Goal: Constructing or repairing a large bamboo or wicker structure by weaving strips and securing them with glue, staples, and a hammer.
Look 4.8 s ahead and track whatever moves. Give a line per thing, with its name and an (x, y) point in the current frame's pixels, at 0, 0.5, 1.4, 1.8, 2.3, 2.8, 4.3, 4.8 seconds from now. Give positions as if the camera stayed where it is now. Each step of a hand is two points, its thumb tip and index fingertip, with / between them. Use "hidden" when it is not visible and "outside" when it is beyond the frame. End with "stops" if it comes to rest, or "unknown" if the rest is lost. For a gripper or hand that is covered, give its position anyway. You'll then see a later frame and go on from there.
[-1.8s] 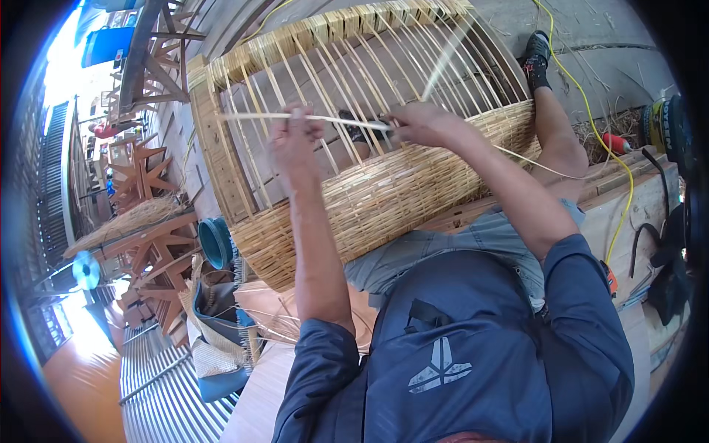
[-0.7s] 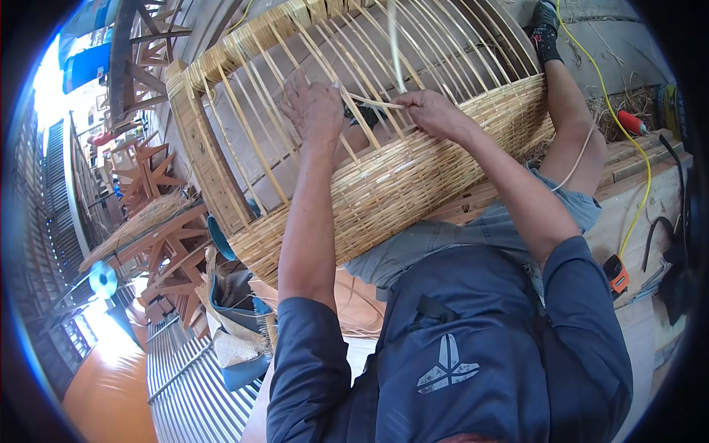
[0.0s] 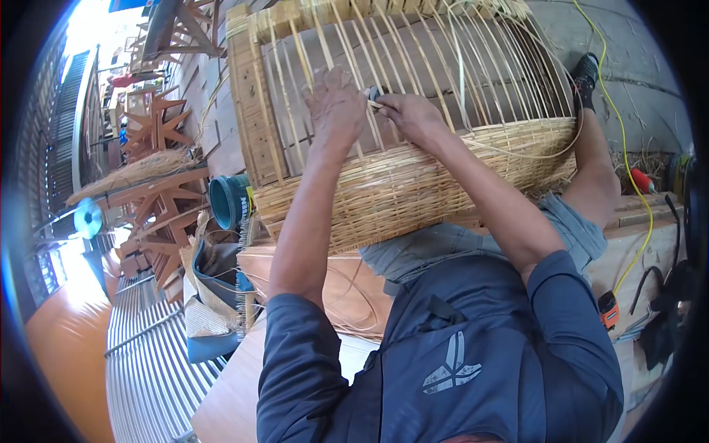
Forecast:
woven wicker panel with wooden frame: (399, 122) (399, 122) (400, 120) (397, 125) (392, 130) (393, 132) (395, 136) (388, 133)
long thin bamboo strip: (379, 105) (420, 117) (399, 115) (400, 118) (399, 117) (403, 117) (346, 120) (341, 125)
left hand: (364, 93)/(353, 86) (314, 103)/(303, 90) (290, 161)/(275, 161) (285, 162)/(271, 161) (287, 165)/(272, 162) (284, 164)/(273, 162) (131, 255)/(128, 250) (231, 154)/(229, 165)
right hand: (381, 110)/(379, 103) (334, 108)/(342, 107) (292, 128)/(296, 127) (292, 141)/(297, 141) (293, 136)/(296, 135) (298, 142)/(304, 144) (534, 124)/(540, 107) (470, 90)/(464, 81)

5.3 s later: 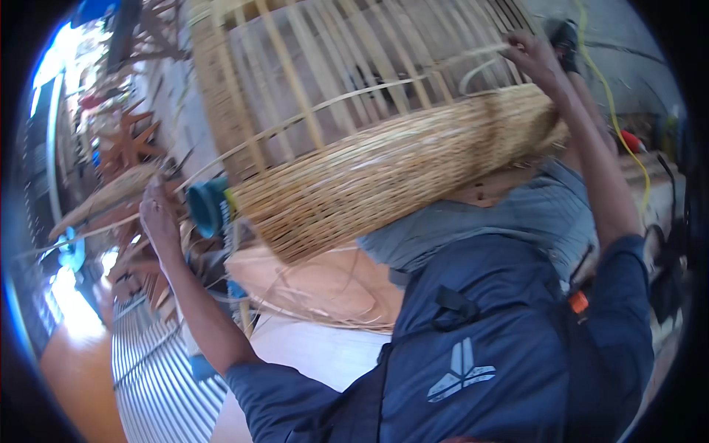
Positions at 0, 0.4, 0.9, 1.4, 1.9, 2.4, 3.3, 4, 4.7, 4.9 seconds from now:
woven wicker panel with wooden frame: (371, 105) (371, 105) (371, 105) (389, 108) (382, 112) (385, 107) (408, 92) (376, 110) (385, 110) (378, 113)
long thin bamboo strip: (321, 106) (346, 97) (326, 115) (348, 108) (340, 114) (338, 117) (366, 106) (336, 135) (340, 141) (338, 147)
black-handled knife: hidden hidden hidden hidden hidden hidden hidden (617, 267) (511, 67) (498, 92)
left hand: (153, 182)/(163, 184) (168, 169)/(170, 184) (103, 261)/(100, 262) (178, 187)/(196, 172) (194, 183)/(211, 179) (214, 188)/(216, 195) (228, 185)/(229, 187) (230, 160)/(233, 153) (213, 187)/(209, 173) (208, 192)/(207, 181)
right hand: (503, 48)/(507, 42) (498, 58)/(496, 56) (439, 92)/(431, 85) (430, 108)/(431, 84) (417, 117)/(413, 84) (631, 202)/(629, 197) (591, 275)/(595, 286) (606, 278)/(606, 281) (524, 62)/(528, 72) (507, 81)/(512, 90)

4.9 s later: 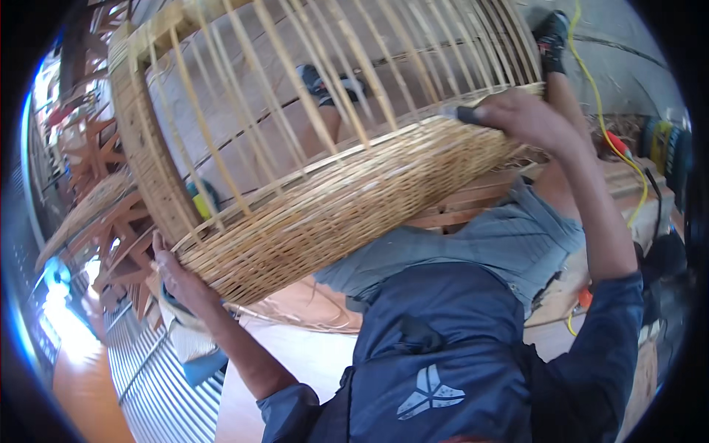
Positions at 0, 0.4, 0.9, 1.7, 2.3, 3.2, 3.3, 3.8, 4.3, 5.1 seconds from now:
woven wicker panel with wooden frame: (327, 133) (316, 143) (303, 149) (275, 155) (309, 145) (336, 133) (342, 119) (352, 129) (333, 126) outside
long thin bamboo strip: (282, 181) (252, 186) (206, 220) (171, 261) (587, 245) stops
black-handled knife: (468, 114) (382, 83) (332, 182) (268, 213) (360, 42) (420, 136) (459, 40) (490, 109) (562, 127) (638, 161)
left hand: (160, 252)/(159, 234) (163, 263)/(172, 248) (169, 256)/(179, 245) (171, 254)/(176, 244) (276, 207)/(272, 187) (366, 178)/(341, 149) (369, 179)/(346, 147) (327, 230)/(287, 204) (245, 287)/(236, 275) unknown
right hand: (480, 103)/(486, 110) (416, 80)/(426, 114) (340, 164)/(361, 186) (269, 200)/(285, 209) (382, 52)/(388, 79) (436, 126)/(455, 141) (475, 62)/(480, 91) (512, 123)/(510, 135) (555, 89)/(557, 84) (639, 173)/(623, 170)

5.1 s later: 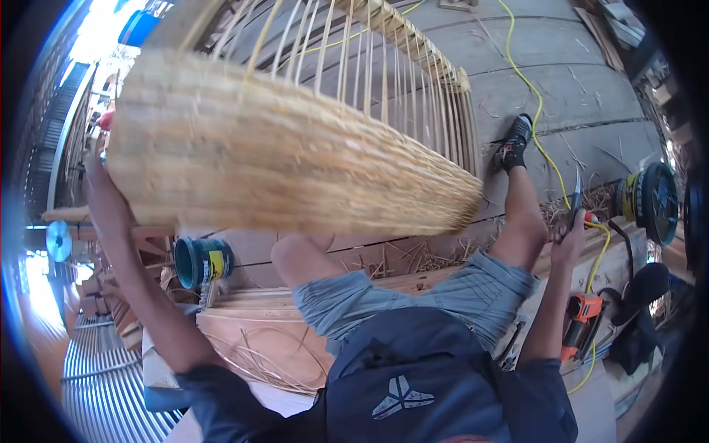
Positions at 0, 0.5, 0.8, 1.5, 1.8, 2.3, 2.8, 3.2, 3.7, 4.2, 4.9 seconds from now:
woven wicker panel with wooden frame: (321, 111) (329, 64) (366, 243) (442, 220) (436, 219) (439, 203) (389, 218) stops
long thin bamboo strip: (483, 237) (483, 237) (483, 237) (483, 237) (483, 237) (431, 204) (378, 244) (408, 236) (354, 344) (351, 336) (341, 369)
black-handled knife: (576, 202) (536, 339) stops
left hand: (96, 154)/(112, 162) (78, 86)/(92, 48) (167, 306)/(176, 252) (316, 287)/(326, 258) (311, 274)/(308, 250) (423, 293)/(427, 270) (328, 267)/(334, 250) (354, 318)/(354, 296) (359, 302)/(364, 288) (352, 305)/(353, 289) (361, 315)/(369, 311)
right hand: (583, 213)/(568, 217) (566, 322)/(580, 312) (622, 251)/(596, 208) (593, 211)/(574, 200) (536, 254)/(533, 245) (465, 288)/(468, 270) (565, 313)/(567, 308) (545, 277)/(542, 267) (367, 352)/(372, 332) (550, 334)/(549, 336) (548, 359)/(549, 354)

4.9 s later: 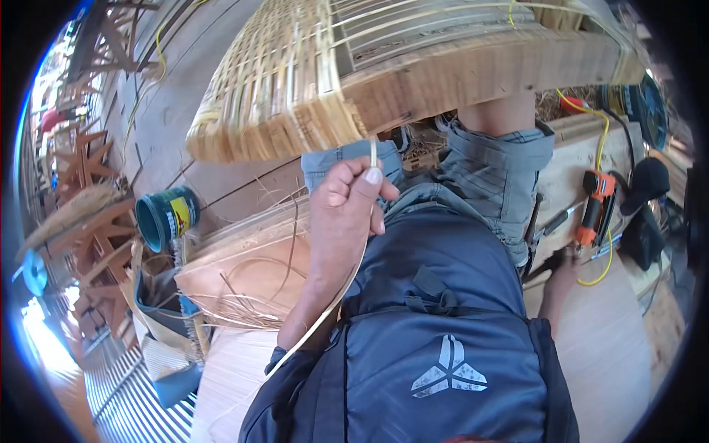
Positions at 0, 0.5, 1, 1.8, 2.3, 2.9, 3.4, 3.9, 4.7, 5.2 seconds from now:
long thin bamboo strip: (357, 266) (368, 219) (368, 222) (359, 226) (363, 240) (360, 243) (360, 238) (363, 238) (361, 249) (364, 241)
flat metal scraper blade: hidden (427, 186) (392, 235) (390, 222) (386, 198) (382, 170) (385, 160) (385, 151) (379, 222) (396, 210)
left hand: (371, 173)/(378, 170) (379, 229)/(377, 241) (379, 251)/(378, 257) (366, 257)/(363, 258) (373, 256)/(368, 266) (366, 262)/(367, 270) (365, 261)/(366, 272) (367, 258)/(365, 270) (370, 261)/(373, 261) (368, 261)/(373, 238)
right hand: (569, 248)/(568, 243) (432, 218)/(416, 177) (402, 253)/(392, 213) (407, 218)/(422, 202) (389, 234)/(409, 219) (387, 192)/(403, 176) (394, 192)/(407, 182) (399, 200)/(410, 182) (408, 235)/(407, 218) (416, 219)/(413, 200)

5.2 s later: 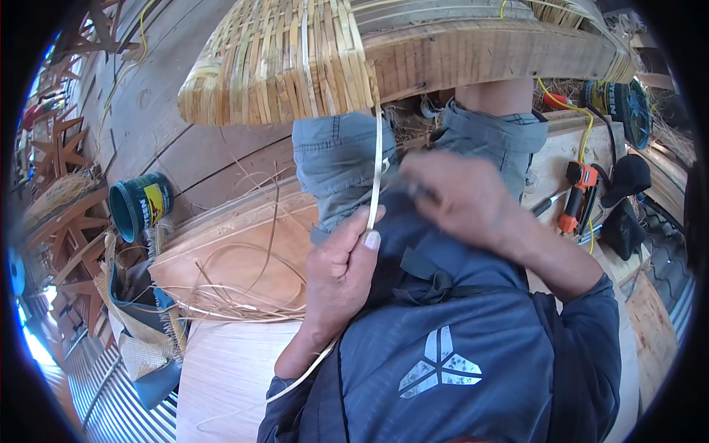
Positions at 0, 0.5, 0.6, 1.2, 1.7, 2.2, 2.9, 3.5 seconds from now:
long thin bamboo strip: (372, 216) (367, 215) (368, 219) (368, 220) (366, 221) (372, 215) (377, 214) (285, 211)
flat metal scraper blade: (399, 186) (400, 133) (381, 203) (390, 161) (397, 127) (386, 176) (424, 148) (442, 201)
left hand: (370, 241)/(374, 216) (366, 242)/(367, 215) (366, 244)/(368, 215) (362, 247)/(367, 228) (365, 237)/(375, 227) (374, 236)/(372, 238) (376, 231)/(373, 218) (388, 148)/(401, 116)
right hand: (419, 196)/(417, 176) (414, 156)/(417, 145) (411, 188)/(413, 172) (399, 183)/(414, 171) (405, 165)/(416, 152) (395, 200)/(411, 183) (409, 164)/(401, 137) (422, 213)/(425, 200)

